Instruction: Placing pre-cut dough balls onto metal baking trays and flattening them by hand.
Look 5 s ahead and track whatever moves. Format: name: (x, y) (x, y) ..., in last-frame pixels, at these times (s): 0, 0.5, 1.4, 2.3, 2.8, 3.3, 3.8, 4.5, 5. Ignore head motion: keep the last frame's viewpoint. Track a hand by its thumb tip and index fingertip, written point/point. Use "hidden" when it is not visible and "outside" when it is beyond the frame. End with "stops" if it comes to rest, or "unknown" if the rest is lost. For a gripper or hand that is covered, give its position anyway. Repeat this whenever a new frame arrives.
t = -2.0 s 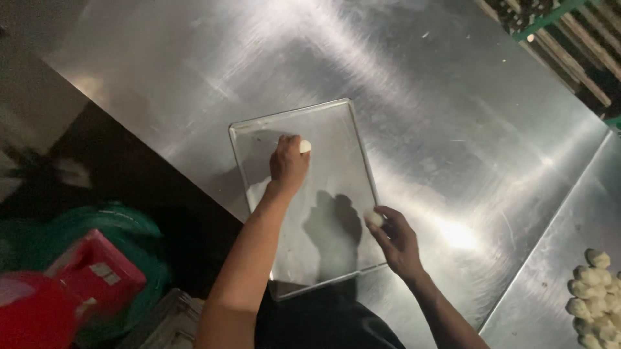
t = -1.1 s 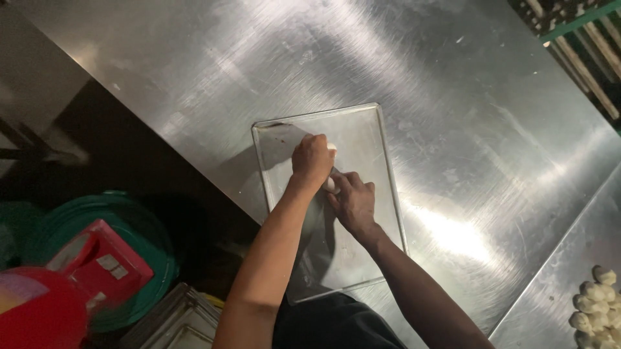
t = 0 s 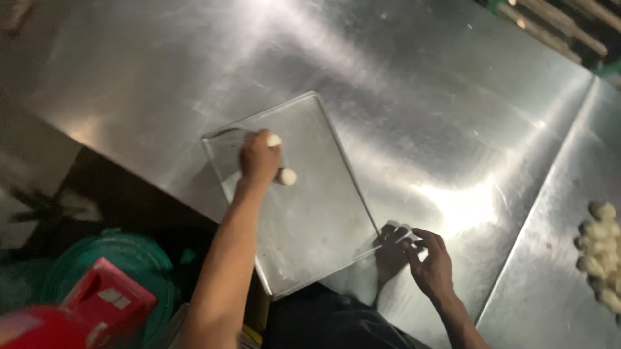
left hand: (278, 146)/(270, 139) (279, 175)/(269, 168) (328, 264)/(315, 256) (392, 299)/(394, 288) (454, 273)/(463, 263) (421, 263)/(426, 250) (407, 303)/(409, 293) (433, 295)/(437, 285) (429, 259)/(437, 249)
right hand: (403, 245)/(414, 230) (427, 287)/(435, 275) (591, 254)/(604, 245) (485, 313)/(492, 314) (489, 276)/(498, 273) (510, 297)/(518, 297) (468, 315)/(472, 315) (475, 295)/(480, 294) (516, 282)/(526, 281)

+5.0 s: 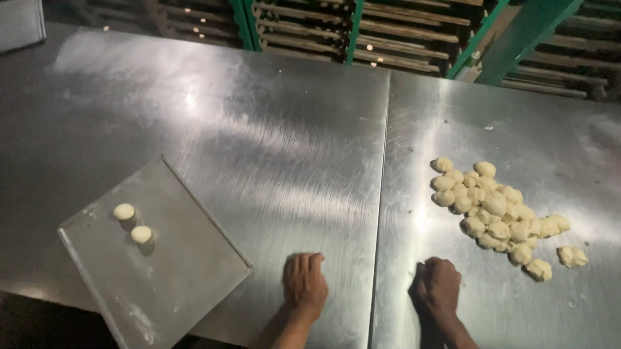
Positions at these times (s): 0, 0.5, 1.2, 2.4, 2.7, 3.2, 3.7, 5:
pale round dough ball: hidden hidden hidden (301, 330) (192, 297) (151, 255) (143, 256) (146, 261)
pale round dough ball: hidden hidden hidden (407, 344) (404, 327) (198, 285) (153, 287) (167, 289)
left hand: (315, 274)/(319, 261) (305, 310)/(304, 304) (305, 287)/(308, 280) (310, 330)/(310, 317) (214, 296)/(201, 286) (172, 261)/(162, 250) (169, 261)/(161, 257) (260, 304)/(259, 293)

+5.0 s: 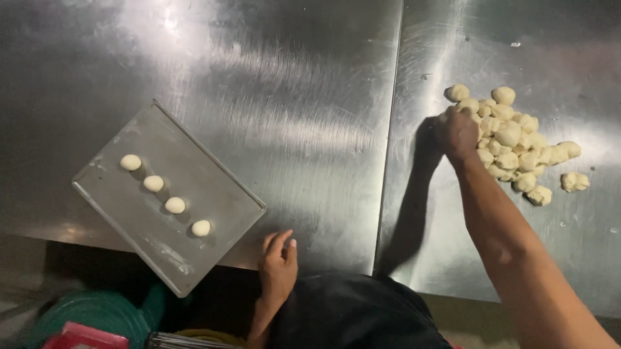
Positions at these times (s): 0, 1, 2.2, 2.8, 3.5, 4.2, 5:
left hand: (294, 242)/(291, 232) (319, 256)/(316, 247) (362, 197)/(362, 185) (323, 230)/(323, 221) (336, 246)/(340, 236) (348, 208)/(353, 195) (322, 213)/(325, 202)
right hand: (438, 125)/(445, 118) (442, 252)/(448, 242) (408, 196)/(418, 191) (448, 232)/(454, 228) (419, 243)/(422, 236) (399, 198)/(400, 186) (396, 198)/(399, 193)

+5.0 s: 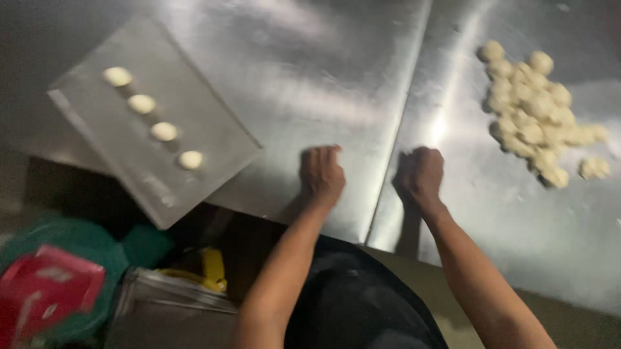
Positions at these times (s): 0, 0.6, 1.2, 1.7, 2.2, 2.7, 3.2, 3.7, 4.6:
pale round dough ball: hidden hidden (247, 195) (110, 100) (104, 75) (111, 73) stops
pale round dough ball: hidden (416, 164) (414, 181) (194, 69) (154, 39) (169, 40) stops
left hand: (332, 163)/(337, 152) (349, 174)/(353, 156) (268, 191)/(257, 182) (154, 116)/(133, 107) (148, 97)/(133, 87) (175, 197)/(178, 212) (166, 203)/(155, 210) (229, 210)/(221, 206) (310, 198)/(310, 191)
right hand: (412, 160)/(416, 155) (410, 170)/(420, 155) (410, 182)/(419, 165) (219, 86)/(216, 67) (182, 59)/(176, 43) (284, 117)/(288, 106) (422, 119)/(428, 95) (478, 86)/(483, 68) (438, 226)/(447, 222)

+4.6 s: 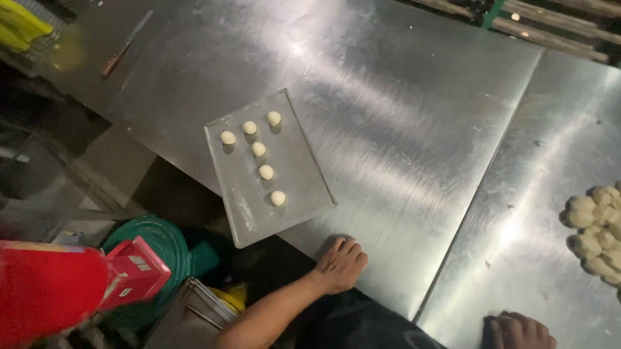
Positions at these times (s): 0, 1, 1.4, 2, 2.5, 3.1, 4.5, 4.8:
pale round dough ball: hidden hidden hidden hidden hidden hidden (472, 252) (444, 249)
left hand: (361, 264)/(362, 257) (385, 238)/(387, 226) (413, 236)/(419, 228) (387, 213)/(388, 207) (384, 279)/(392, 268) (400, 201)/(406, 192) (397, 237)/(403, 228) (394, 248)/(403, 240)
right hand: (497, 316)/(507, 314) (489, 272)/(501, 275) (444, 244)/(448, 236) (490, 247)/(505, 245) (467, 283)/(471, 285) (461, 216)/(466, 211) (459, 250)/(474, 237) (437, 259)/(445, 239)

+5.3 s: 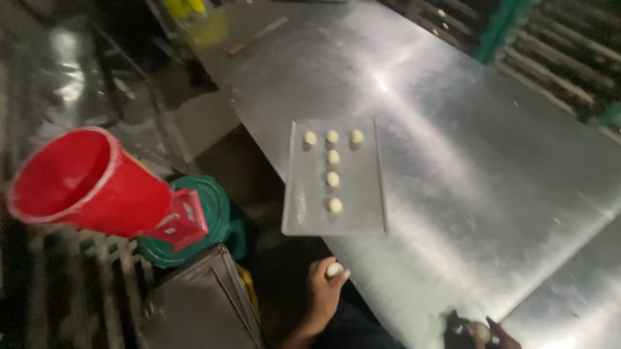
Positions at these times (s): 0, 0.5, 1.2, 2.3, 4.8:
pale round dough ball: (334, 270) (321, 226) (309, 145) stops
pale round dough ball: (479, 333) (434, 267) (353, 142) (358, 145) (358, 145)
left hand: (348, 275)/(338, 263) (329, 237)/(320, 225) (320, 166)/(314, 158) (292, 220)/(286, 217) (387, 295)/(402, 286)
right hand: (474, 330)/(491, 317) (433, 280)/(448, 264) (361, 166)/(366, 153) (430, 282)/(454, 266) unknown

